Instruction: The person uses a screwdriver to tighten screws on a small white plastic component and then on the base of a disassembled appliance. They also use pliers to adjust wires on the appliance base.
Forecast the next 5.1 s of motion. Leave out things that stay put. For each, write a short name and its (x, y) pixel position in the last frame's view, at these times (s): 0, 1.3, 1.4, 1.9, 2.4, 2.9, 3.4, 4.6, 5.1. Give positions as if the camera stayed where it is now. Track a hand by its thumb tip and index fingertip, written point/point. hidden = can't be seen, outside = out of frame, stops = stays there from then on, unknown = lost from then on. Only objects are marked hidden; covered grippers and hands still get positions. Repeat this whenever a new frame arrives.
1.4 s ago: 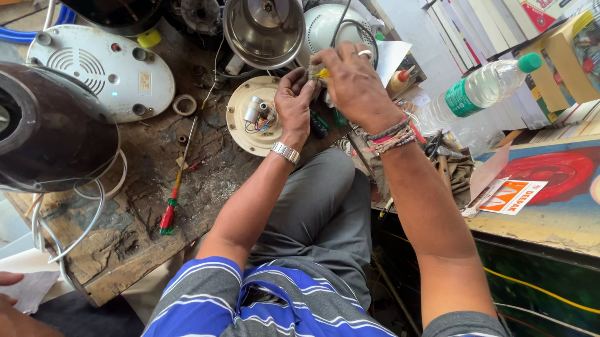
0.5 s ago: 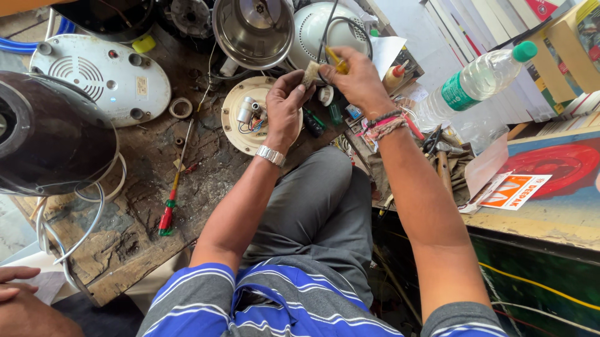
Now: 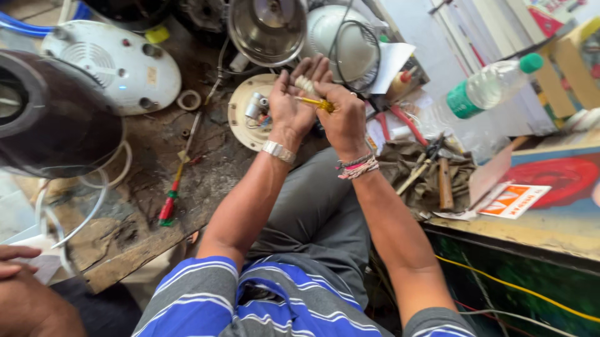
small white terminal block strip: (307, 86) (309, 81) (309, 82) (311, 81) (307, 73) (303, 71) stops
yellow-handled screwdriver: (321, 104) (334, 88) (335, 90) (338, 87) (338, 82) (337, 79) (333, 77) (315, 68) (325, 70)
left hand: (284, 69)/(308, 58) (296, 73)/(313, 67) (296, 73)/(314, 67) (298, 73)/(315, 66) (312, 73)/(311, 62) (312, 76)/(306, 62) stops
right hand: (313, 99)/(315, 83) (316, 90)/(320, 86) (316, 90)/(321, 85) (318, 88)/(322, 84) (323, 88)/(332, 79) (337, 80)/(342, 73) (330, 78)/(336, 70) (321, 71)/(323, 59) (322, 70)/(330, 65)

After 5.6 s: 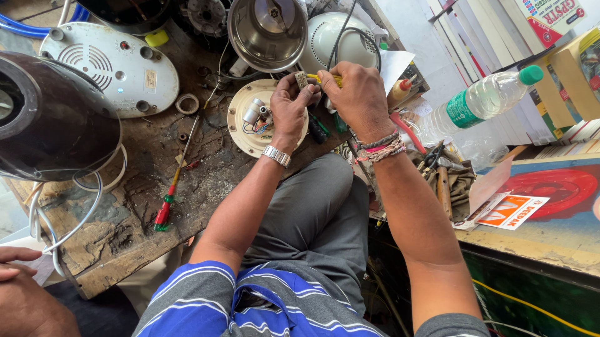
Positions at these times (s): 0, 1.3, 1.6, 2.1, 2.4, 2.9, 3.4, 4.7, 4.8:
right hand: (319, 72)/(329, 82) (313, 74)/(317, 67) (316, 75)/(326, 67) (325, 76)/(331, 64) (323, 80)/(327, 69) (310, 73)/(325, 67) (319, 71)/(329, 74) (325, 88)/(333, 78) (328, 83)/(334, 84)

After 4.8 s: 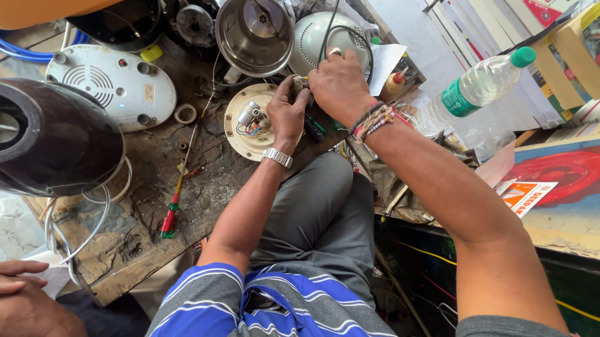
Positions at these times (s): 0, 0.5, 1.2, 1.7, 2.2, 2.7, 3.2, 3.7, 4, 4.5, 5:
right hand: (317, 83)/(324, 83) (317, 77)/(322, 73) (317, 76)/(320, 69) (320, 83)/(321, 69) (309, 83)/(313, 73) (306, 86)/(309, 74) (307, 82)/(308, 72) (304, 84)/(312, 78) (313, 86)/(316, 76) (308, 89)/(311, 77) (299, 77)/(313, 65)

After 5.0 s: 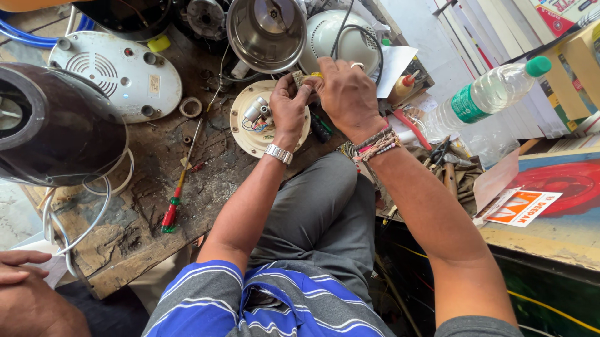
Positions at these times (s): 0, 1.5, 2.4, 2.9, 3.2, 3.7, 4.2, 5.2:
small white terminal block strip: (299, 80) (298, 80) (313, 71) (305, 88) (307, 85) (309, 85) (286, 73) (299, 81)
yellow-handled screwdriver: (316, 76) (308, 76) (336, 95) (317, 115) (320, 107) (324, 104) (347, 119) hidden
left hand: (307, 82)/(302, 70) (308, 82)/(303, 72) (316, 80)/(315, 62) (279, 64)/(309, 48) (287, 67)/(314, 56) (291, 69)/(317, 63) (263, 62)/(287, 57) (280, 73)/(297, 73)
right hand: (311, 75)/(325, 64) (310, 77)/(305, 59) (326, 89)/(328, 76) (313, 100)/(317, 89) (311, 98)/(319, 85) (319, 99)/(322, 83) (349, 128)/(352, 114) (330, 129)/(336, 124)

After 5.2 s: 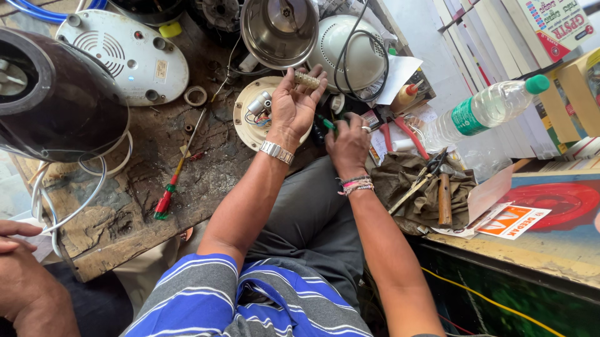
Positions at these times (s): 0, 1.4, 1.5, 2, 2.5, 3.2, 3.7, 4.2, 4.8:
small white terminal block strip: (307, 80) (308, 78) (309, 79) (311, 83) (311, 84) (314, 78) (308, 84) (320, 87) (318, 85)
green-handled screwdriver: (327, 124) (324, 85) (324, 82) (323, 79) (323, 76) (343, 81) (324, 105) (332, 101) (339, 89)
left hand: (288, 70)/(304, 71) (292, 66)/(305, 63) (296, 66)/(305, 63) (297, 70)/(305, 67) (297, 70)/(305, 68) (292, 66)/(309, 64) (292, 58)/(323, 53) (305, 67)/(322, 71) (306, 64)/(317, 61)
right hand: (332, 130)/(338, 125) (327, 89)/(332, 77) (323, 85)/(330, 69) (326, 80)/(335, 63) (330, 83)/(318, 68) (340, 86)/(342, 70) (318, 100)/(321, 83) (322, 100)/(331, 88) (335, 99)/(341, 86)

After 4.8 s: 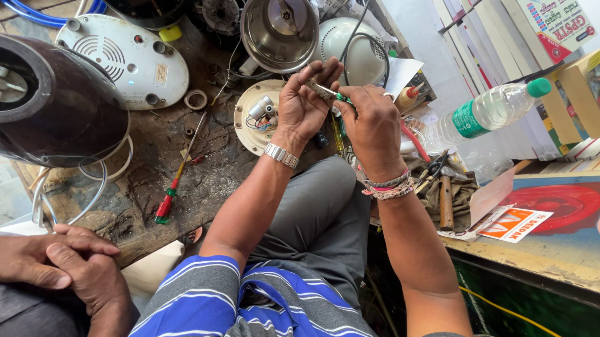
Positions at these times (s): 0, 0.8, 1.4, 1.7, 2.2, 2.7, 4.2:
small white terminal block strip: (319, 89) (322, 99) (308, 82) (308, 81) (311, 82) (311, 84) (327, 90)
green-handled screwdriver: (341, 97) (333, 93) (353, 88) (345, 90) (349, 96) (330, 86) (349, 115)
left hand: (307, 68)/(318, 65) (312, 74)/(329, 79) (313, 91)/(312, 64) (313, 91)/(312, 62) (317, 94)/(314, 62) (320, 93)/(313, 66) (285, 81)/(315, 66)
right hand: (336, 104)/(342, 91) (336, 101)/(337, 96) (349, 91)/(353, 81) (339, 88)/(344, 79) (337, 87)/(341, 86) (335, 92)/(351, 85) (331, 103)/(341, 90)

